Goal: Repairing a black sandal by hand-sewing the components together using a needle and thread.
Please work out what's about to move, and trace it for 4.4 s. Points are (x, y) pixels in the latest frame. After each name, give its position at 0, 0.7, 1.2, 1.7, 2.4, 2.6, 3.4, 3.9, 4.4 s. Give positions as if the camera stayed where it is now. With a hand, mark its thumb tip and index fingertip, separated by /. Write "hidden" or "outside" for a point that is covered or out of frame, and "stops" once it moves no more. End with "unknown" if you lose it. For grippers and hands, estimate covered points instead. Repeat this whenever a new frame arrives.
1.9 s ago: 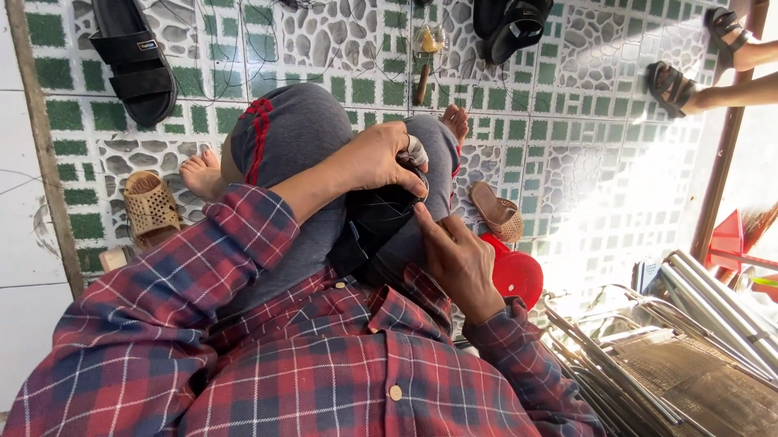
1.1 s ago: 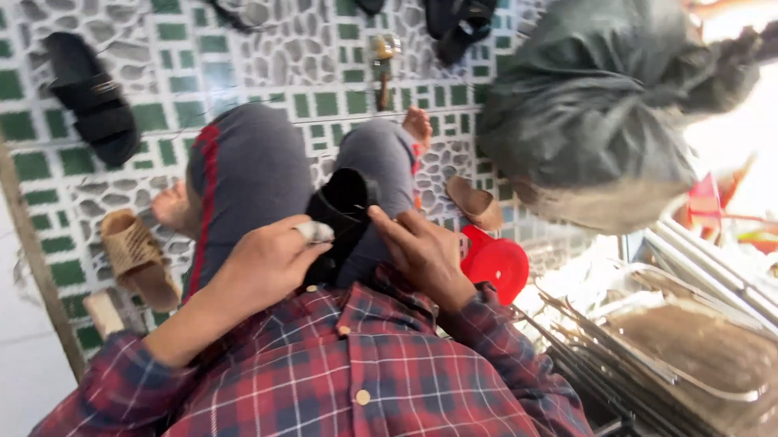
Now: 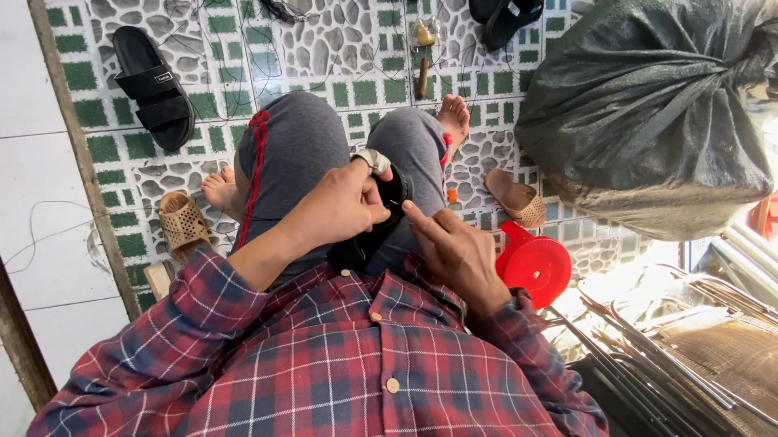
black sandal: (379, 216) (377, 213) (373, 199) (371, 199) (365, 220) (373, 223) (361, 223) stops
wooden-handled sewing awl: (406, 209) (448, 236) (431, 247) (407, 237) hidden hidden (422, 226) (446, 233) (414, 212)
black sewing thread: (389, 204) (394, 215) (350, 208) (333, 212) (383, 224) (391, 220) (370, 220) (408, 231) (379, 203)
left hand: (383, 216)/(385, 187) (358, 218)/(350, 223) (388, 234)/(385, 242) (372, 219)/(372, 236) (367, 207)/(366, 202) (372, 210)/(363, 212) (401, 62)/(411, 78) (386, 221)/(402, 213) (55, 123)/(55, 122)
right hand: (424, 224)/(406, 202) (432, 240)/(436, 216) (396, 251)/(403, 245) (406, 252)/(403, 227) unknown

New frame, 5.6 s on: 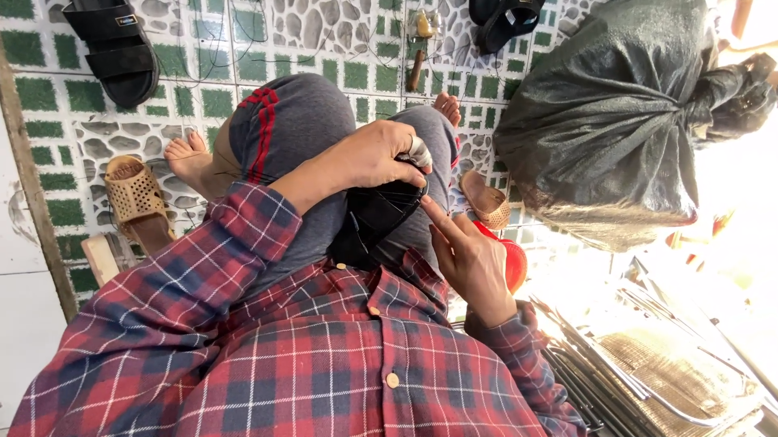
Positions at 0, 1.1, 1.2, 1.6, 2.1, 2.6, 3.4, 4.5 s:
black sandal: (382, 214) (378, 214) (377, 215) (376, 209) (389, 204) (387, 206) (387, 205) (386, 195)
wooden-handled sewing awl: (430, 205) (424, 206) (423, 210) (424, 208) (428, 210) (433, 214) (459, 224) (424, 229)
black sewing thread: (389, 202) (385, 200) (384, 205) (366, 194) (395, 207) (393, 204) (419, 207) (384, 201)
left hand: (421, 187)/(423, 175) (421, 193)/(419, 175) (418, 192)/(409, 171) (327, 128)/(312, 145) (377, 209)/(361, 218) (393, 196)/(390, 192) (398, 171)/(392, 177) (400, 202)/(378, 224)
right hand: (434, 229)/(422, 197) (422, 221)/(412, 202) (420, 221)/(411, 203) (421, 218)/(416, 199) (426, 216)/(417, 200) (428, 217)/(414, 203) (462, 247)/(451, 220) (411, 238)/(421, 217)

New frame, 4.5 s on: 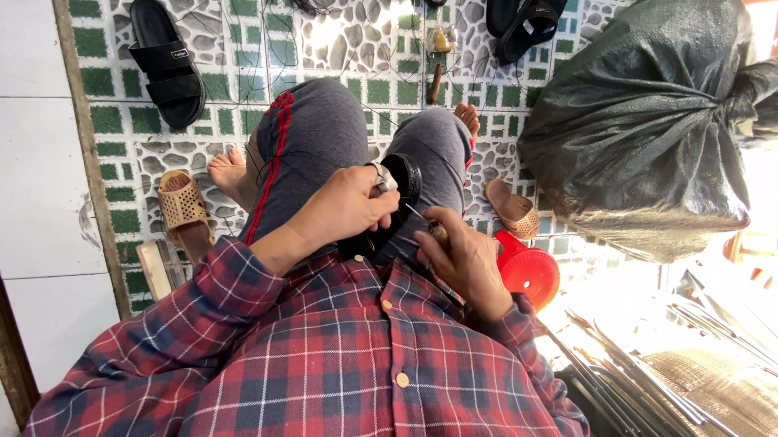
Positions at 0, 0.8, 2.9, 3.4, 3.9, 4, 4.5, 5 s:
black sandal: (396, 197) (394, 209) (388, 210) (393, 213) (390, 217) (390, 218) (391, 220) (398, 222)
wooden-handled sewing awl: (433, 227) hidden (541, 192) (430, 205) stops
black sewing thread: (391, 200) (406, 214) (389, 198) (390, 202) (394, 203) (393, 203) (393, 205) (410, 197)
left hand: (407, 200)/(385, 222) (394, 192)/(383, 192) (27, 102)/(58, 98) (413, 183)/(408, 158) (421, 191)/(421, 175) (422, 191)/(419, 175) (430, 203)/(411, 171) (405, 209)/(373, 205)

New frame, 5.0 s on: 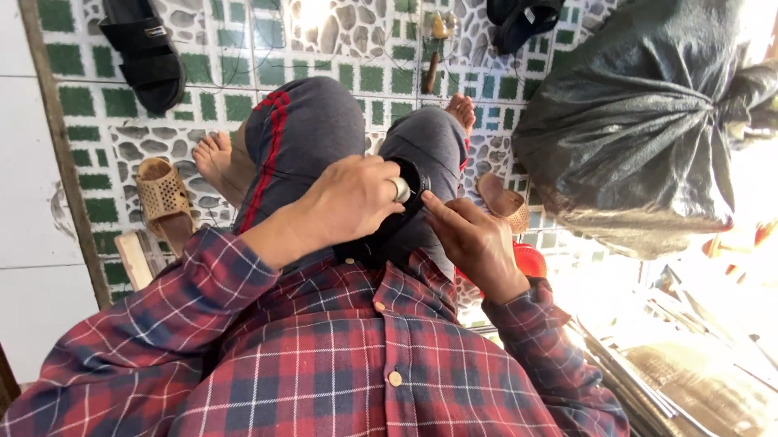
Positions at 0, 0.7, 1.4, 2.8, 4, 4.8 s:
black sandal: (395, 216) (397, 201) (398, 210) (394, 188) (393, 210) (394, 212)
wooden-handled sewing awl: (428, 200) (430, 200) (431, 201) (436, 240) hidden (460, 197)
black sewing thread: (410, 194) (405, 201) (407, 195) (408, 221) (412, 210) (393, 206)
left hand: (404, 206)/(372, 201) (395, 232)/(367, 227) (410, 187)/(404, 185) (416, 211)/(389, 220) (395, 190)/(388, 186) (379, 168)/(358, 176)
right hand: (436, 216)/(425, 195) (438, 216)/(424, 197) (434, 213)/(423, 192) (405, 239)/(416, 233) unknown

